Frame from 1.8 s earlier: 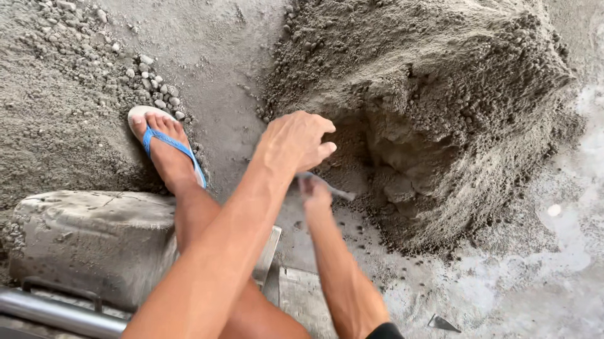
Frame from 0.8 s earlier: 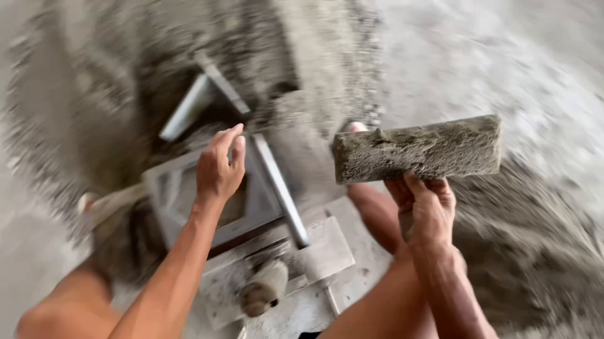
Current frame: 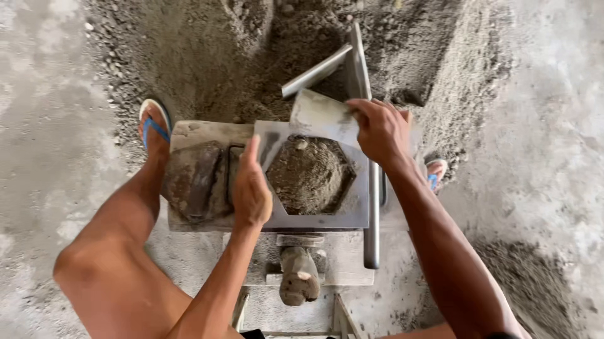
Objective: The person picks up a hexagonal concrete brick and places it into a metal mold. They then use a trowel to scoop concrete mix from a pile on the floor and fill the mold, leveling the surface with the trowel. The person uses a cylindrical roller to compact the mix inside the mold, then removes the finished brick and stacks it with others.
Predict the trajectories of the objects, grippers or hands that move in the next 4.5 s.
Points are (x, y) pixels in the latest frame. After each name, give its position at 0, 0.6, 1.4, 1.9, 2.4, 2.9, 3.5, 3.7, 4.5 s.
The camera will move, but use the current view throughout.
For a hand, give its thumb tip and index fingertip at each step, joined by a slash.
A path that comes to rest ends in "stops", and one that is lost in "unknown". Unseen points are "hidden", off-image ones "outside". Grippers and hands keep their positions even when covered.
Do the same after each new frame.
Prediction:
flat rectangular steel trowel: (332, 120) (336, 168) (325, 130) (329, 169) (302, 190) (378, 152) (341, 178) (341, 177) (367, 151)
left hand: (255, 171)/(258, 143) (207, 176)/(217, 148) (265, 166)/(267, 140) (255, 169)/(259, 143) (230, 174)/(235, 146) (276, 173)/(276, 147) (267, 170)/(270, 145) (223, 177)/(224, 145) (280, 158)/(280, 133)
right hand: (359, 122)/(351, 112) (370, 170)/(361, 154) (341, 129)/(345, 115) (328, 180)/(338, 166) (305, 193)/(331, 163) (366, 168)/(381, 153) (339, 188)/(354, 189) (336, 198)/(346, 192) (366, 165)/(383, 173)

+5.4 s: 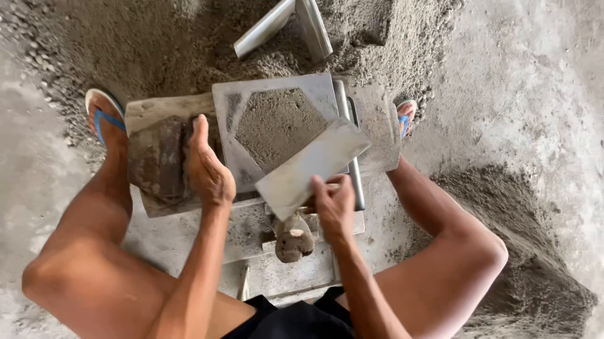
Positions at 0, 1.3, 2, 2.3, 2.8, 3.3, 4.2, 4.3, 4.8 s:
flat rectangular steel trowel: (312, 168) (502, 216) hidden hidden hidden hidden hidden (516, 252) (516, 252)
dark hexagonal press lid with handle: (162, 158) hidden (170, 165) (145, 152) (235, 109) (286, 131) (288, 130) (283, 139) (286, 136)
cylindrical steel roller bar: (349, 146) (349, 146) (349, 146) (349, 146) (349, 146) (349, 146) (349, 146) (350, 149) (376, 128)
left hand: (201, 153)/(202, 123) (461, 161)/(463, 154) (186, 176)/(148, 167) (149, 161)/(117, 152) (221, 129)/(212, 99) (281, 143)/(281, 121) (319, 145)/(311, 103) (325, 147)/(319, 103) (333, 140)/(323, 98)
right hand: (319, 184)/(328, 189) (508, 178)/(519, 172) (171, 154)/(143, 150) (140, 145)/(123, 141) (245, 123)/(223, 96) (304, 138)/(295, 121) (372, 137)/(379, 125) (361, 165)/(369, 156) (376, 124)/(373, 116)

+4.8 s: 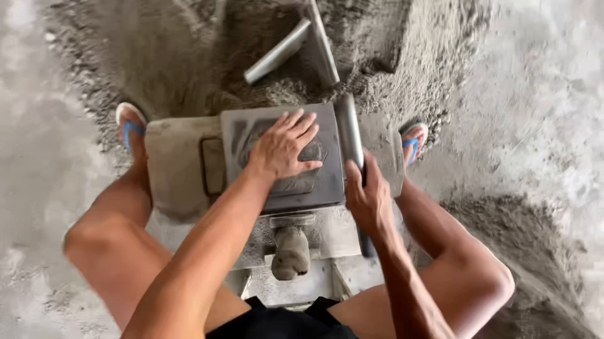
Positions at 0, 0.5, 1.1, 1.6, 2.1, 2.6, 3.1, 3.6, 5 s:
cylindrical steel roller bar: (357, 174) (286, 203) (287, 153) (308, 151) (302, 184) (296, 200) (307, 209) (325, 143) (310, 207)
left hand: (322, 178)/(315, 137) (277, 225)/(240, 163) (278, 225)/(242, 166) (278, 225)/(240, 166) (278, 222)/(241, 166) (280, 225)/(245, 167) (282, 224)/(246, 165) (276, 217)/(234, 164) (277, 213)/(240, 164)
right hand: (356, 172)/(357, 160) (272, 182)/(277, 201) (270, 174)/(283, 188) (289, 177)/(290, 201) (293, 184)/(288, 216) (280, 203)/(290, 219) (291, 198)/(302, 220) (299, 173)/(303, 184) (306, 189)/(304, 213)

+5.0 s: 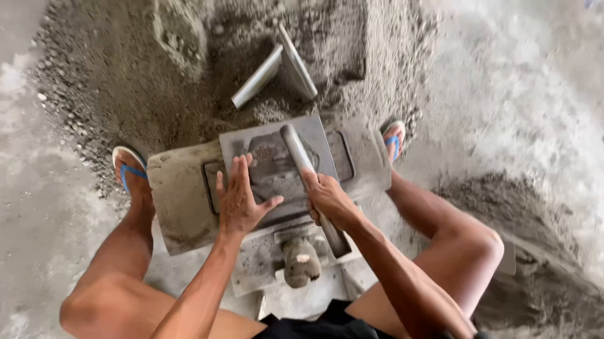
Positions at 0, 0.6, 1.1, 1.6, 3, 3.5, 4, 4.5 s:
square metal mold with hexagonal cavity: (279, 171) (279, 171) (279, 171) (279, 171) (279, 171) (279, 171) (287, 187) (296, 207)
dark hexagonal press lid with handle: (278, 168) (278, 168) (278, 168) (278, 168) (278, 168) (278, 168) (287, 187) (295, 208)
cylindrical steel roller bar: (313, 188) (299, 184) (307, 164) (296, 187) (384, 147) (388, 156) (387, 151) (387, 151)
left hand: (283, 200)/(244, 160) (278, 202)/(238, 158) (277, 200)/(237, 158) (279, 199)/(240, 157) (368, 139)/(377, 131) (211, 152)/(216, 166) (213, 171)/(217, 185) (218, 196)/(218, 209)
right hand: (307, 171)/(309, 195) (289, 186)/(289, 204) (293, 163)/(293, 184) (280, 191)/(293, 209) (382, 150)/(393, 157) (373, 145)/(383, 132) (336, 141)/(335, 140) (351, 167)/(348, 166)

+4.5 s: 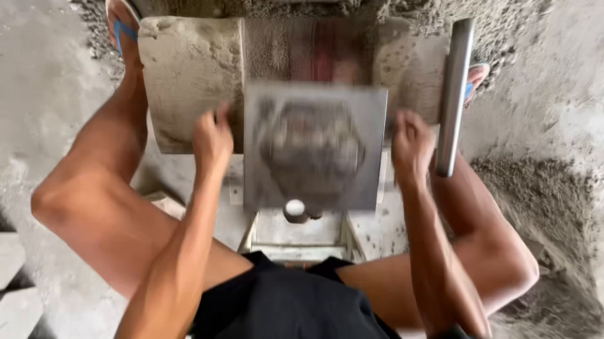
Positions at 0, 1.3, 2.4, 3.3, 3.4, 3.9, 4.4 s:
square metal mold with hexagonal cavity: (314, 149) (300, 193) stops
dark hexagonal press lid with handle: (312, 149) (317, 226) (198, 122) (176, 109) (176, 109) (176, 109) hidden
fresh hexagonal concrete brick: hidden hidden (289, 226) (306, 238) (308, 233) (263, 199) hidden
left hand: (221, 111)/(221, 126) (317, 277)/(315, 228) (200, 131)/(171, 120) (242, 209)/(277, 200) (245, 212)/(279, 201) (149, 167)/(206, 134) unknown
right hand: (399, 117)/(395, 115) (328, 272)/(332, 238) (191, 117)/(175, 113) (374, 210)/(350, 198) (373, 213)/(348, 197) (372, 157)/(342, 126) unknown

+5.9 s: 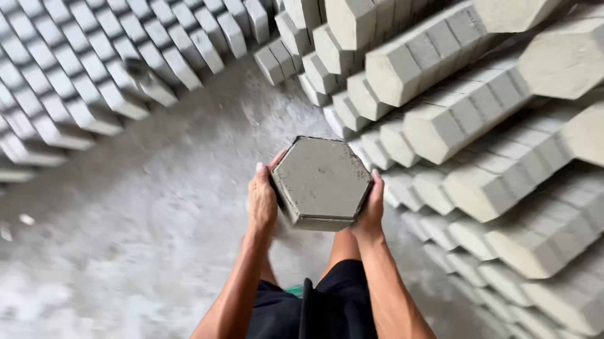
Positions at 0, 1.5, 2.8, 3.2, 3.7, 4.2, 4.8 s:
fresh hexagonal concrete brick: (321, 181) (307, 85) (306, 89) (306, 89) (307, 86) (307, 86) hidden
black hexagonal base plate: hidden (299, 94) (299, 97) (299, 98) (299, 93) (288, 82) (324, 192)
left hand: (262, 160)/(286, 149) (296, 76)/(295, 75) (285, 95)/(294, 83) (286, 91)/(295, 82) (288, 83)/(287, 90) (279, 53)/(280, 63) (337, 137)/(339, 148)
right hand: (372, 166)/(354, 157) (320, 95)/(315, 99) (318, 92)/(311, 95) (317, 95)/(313, 98) (306, 101)/(306, 101) (301, 104)/(299, 102) (313, 230)/(323, 231)

